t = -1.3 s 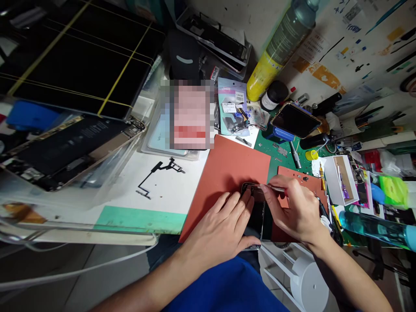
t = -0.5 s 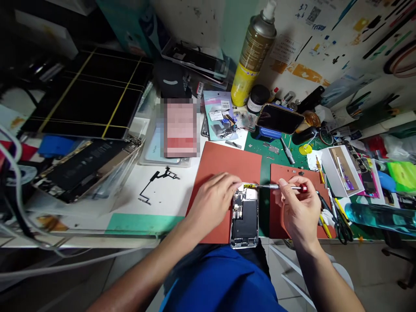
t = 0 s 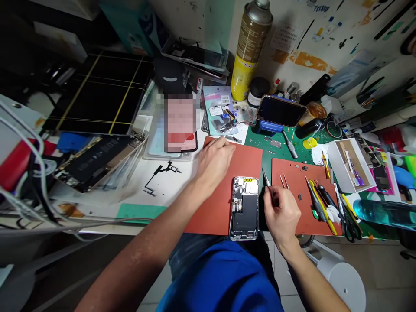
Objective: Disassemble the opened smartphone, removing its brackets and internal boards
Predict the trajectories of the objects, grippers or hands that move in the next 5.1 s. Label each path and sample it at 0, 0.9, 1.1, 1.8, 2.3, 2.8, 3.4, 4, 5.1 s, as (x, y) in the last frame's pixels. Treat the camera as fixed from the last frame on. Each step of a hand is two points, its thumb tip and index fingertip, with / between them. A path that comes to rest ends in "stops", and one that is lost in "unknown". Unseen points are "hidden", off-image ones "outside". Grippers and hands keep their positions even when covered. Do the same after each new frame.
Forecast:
small square metal phone module: (239, 182) (239, 182) (238, 181) (239, 181) (242, 180) (245, 159) (244, 151) stops
left hand: (231, 150)/(236, 154) (228, 195)/(236, 186) (233, 189)/(237, 177) (232, 184)/(240, 176) (231, 183)/(241, 178) (226, 189)/(229, 183) (227, 195)/(230, 191) (225, 208)/(233, 202) (232, 221)/(233, 199)
right hand: (268, 192)/(266, 191) (245, 185)/(241, 178) (246, 185)/(240, 180) (248, 188)/(243, 187) (249, 191)/(243, 187) (252, 168)/(246, 167) (246, 154)/(241, 150) (270, 190)/(267, 189) (248, 151)/(246, 148)

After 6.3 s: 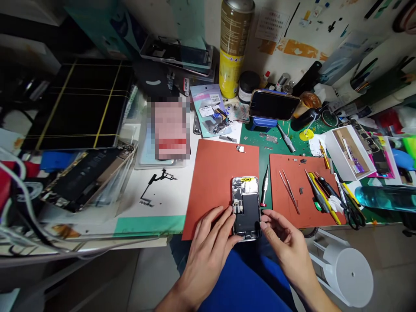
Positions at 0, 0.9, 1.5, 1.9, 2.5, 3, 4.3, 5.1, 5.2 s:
opened smartphone: (246, 208) (246, 208) (247, 210) (237, 225) (234, 226) (232, 225) (228, 218) stops
black spudger: hidden hidden hidden hidden hidden hidden (345, 184) (246, 233) (245, 233)
left hand: (236, 235)/(237, 215) (238, 242)/(236, 217) (239, 244)/(236, 221) (203, 205)/(235, 196) (219, 212)/(236, 193) (220, 209)/(233, 190) (206, 193)/(222, 177) (208, 193)/(226, 178) (208, 193)/(226, 178)
right hand: (262, 223)/(262, 212) (264, 275)/(269, 284) (254, 223)/(252, 215) (247, 241)/(238, 230) (238, 218)/(228, 218) (241, 218)/(232, 219) (348, 191)/(342, 179) (246, 234)/(230, 231) (246, 234)/(229, 231)

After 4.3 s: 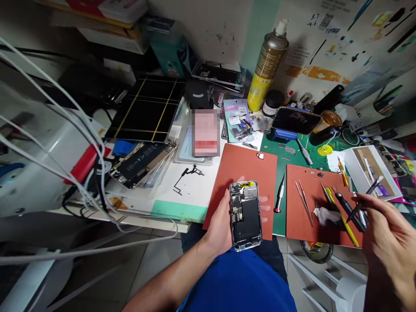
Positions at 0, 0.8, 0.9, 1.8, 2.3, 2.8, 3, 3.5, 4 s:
black spudger: (364, 199) (264, 225) (263, 225) (251, 235) (252, 233) (255, 231) (252, 232) (251, 231) (244, 235)
right hand: (367, 206)/(361, 194) (263, 229)/(252, 221) (263, 230)/(251, 221) (254, 232)/(241, 220) (253, 236)/(242, 222) (251, 229)/(241, 222) (251, 232)/(239, 223) (250, 229)/(239, 221) (245, 236)/(237, 221)

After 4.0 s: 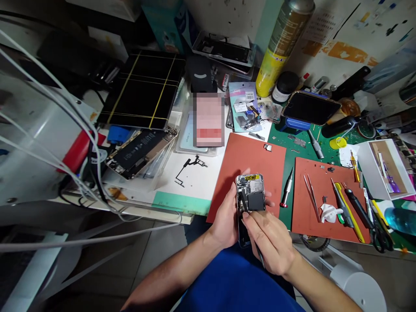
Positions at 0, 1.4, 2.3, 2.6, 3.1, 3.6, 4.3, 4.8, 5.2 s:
opened smartphone: (250, 208) (249, 208) (251, 206) (250, 207) (247, 202) (247, 199) (247, 223) (248, 213) (248, 212)
black spudger: (255, 236) (251, 238) (243, 243) (252, 247) (312, 193) (322, 205) stops
left hand: (236, 182)/(250, 170) (235, 181)/(248, 170) (235, 183)/(250, 171) (235, 182)/(249, 170) (226, 176)/(235, 163) (210, 188)/(222, 164) (252, 220)/(244, 194) (247, 204)/(243, 191) (245, 199)/(244, 190)
right hand: (252, 232)/(244, 217) (251, 228)/(243, 217) (250, 238)/(239, 220) (253, 237)/(246, 223) (304, 213)/(301, 197) (282, 216)/(261, 213) (315, 197)/(301, 198) unknown

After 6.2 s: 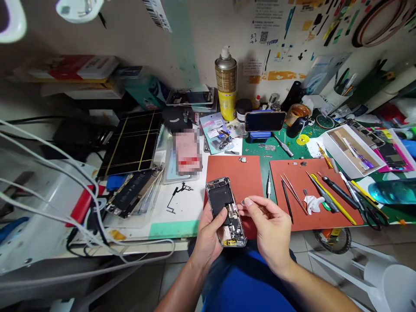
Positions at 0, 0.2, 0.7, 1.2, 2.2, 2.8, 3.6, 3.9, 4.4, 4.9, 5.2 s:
SIM eject pin: (242, 205) (242, 204) (242, 204) (241, 202) (246, 188) (246, 188) hidden hidden hidden (243, 199) (243, 200)
SIM card tray: hidden hidden hidden hidden (239, 198) (255, 172) (254, 159) stops
right hand: (247, 201)/(246, 199) (247, 199)/(247, 197) (247, 200)/(247, 198) (247, 198)/(248, 197) (242, 201)/(237, 196) (257, 170)/(253, 172) (253, 186)/(247, 189) (255, 190)/(247, 188) (256, 196)/(245, 187) (248, 197)/(248, 192) (248, 202)/(246, 198)

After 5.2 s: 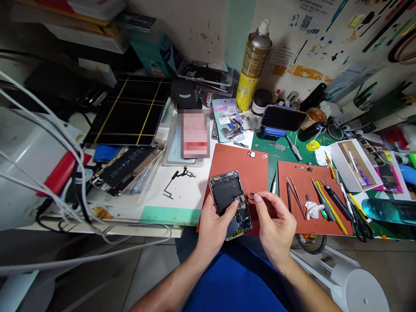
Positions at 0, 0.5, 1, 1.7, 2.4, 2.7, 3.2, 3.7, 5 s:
SIM eject pin: (252, 197) (248, 198) (247, 198) (247, 198) (246, 198) (245, 198) (249, 198) (290, 166) hidden
left hand: (238, 200)/(228, 189) (239, 199)/(229, 188) (239, 200)/(230, 189) (238, 201)/(228, 191) (239, 199)/(230, 190) (239, 200)/(228, 190) (238, 199)/(229, 191) (237, 198)/(226, 187) (226, 196)/(224, 178)
right hand: (258, 199)/(255, 195) (253, 206)/(252, 200) (252, 207)/(249, 201) (248, 205)/(245, 200) (250, 206)/(246, 203) (249, 206)/(244, 201) (257, 205)/(253, 199) (297, 161)/(294, 162) (288, 251)/(276, 254)

